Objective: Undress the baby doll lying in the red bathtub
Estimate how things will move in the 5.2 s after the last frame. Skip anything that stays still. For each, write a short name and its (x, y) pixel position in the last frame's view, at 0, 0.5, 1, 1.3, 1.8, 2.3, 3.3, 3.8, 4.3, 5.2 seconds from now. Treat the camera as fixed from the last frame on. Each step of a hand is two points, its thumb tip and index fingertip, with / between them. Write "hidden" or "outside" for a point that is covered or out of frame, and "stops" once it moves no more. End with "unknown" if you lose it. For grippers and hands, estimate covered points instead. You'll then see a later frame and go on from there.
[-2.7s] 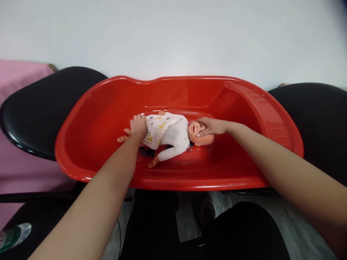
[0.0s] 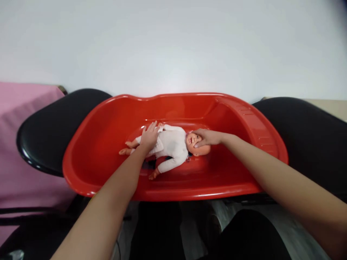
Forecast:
white patterned cloth: (156, 145) (174, 156) (174, 156) (176, 156) (176, 158) (176, 158) (175, 157) (173, 153) (173, 145) (172, 146)
left hand: (158, 132)/(161, 126) (176, 147)/(185, 139) (175, 149)/(183, 143) (177, 152)/(184, 149) (177, 153)/(183, 150) (177, 153)/(184, 150) (176, 149)/(185, 141) unknown
right hand: (194, 149)/(189, 139) (195, 120)/(190, 127) (188, 133)/(189, 141) (192, 143)/(187, 144) (191, 144)/(188, 145) (191, 143)/(188, 145) (191, 144)/(190, 145) (181, 157)/(175, 147) (186, 135)/(186, 135) (192, 137)/(184, 136)

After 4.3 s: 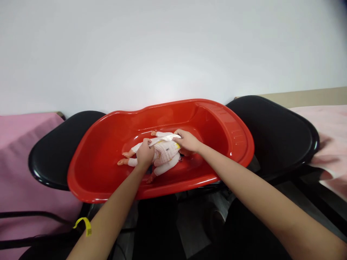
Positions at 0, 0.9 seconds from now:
left hand: (151, 146)/(151, 142) (144, 140)/(147, 139)

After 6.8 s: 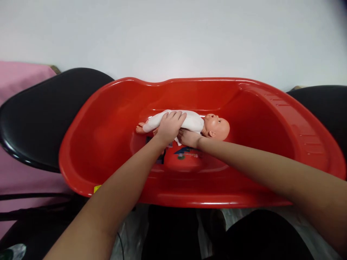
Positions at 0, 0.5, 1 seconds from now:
white patterned cloth: hidden (185, 146) (174, 139)
left hand: (182, 122)/(185, 116) (177, 120)/(179, 116) (174, 120)/(176, 117)

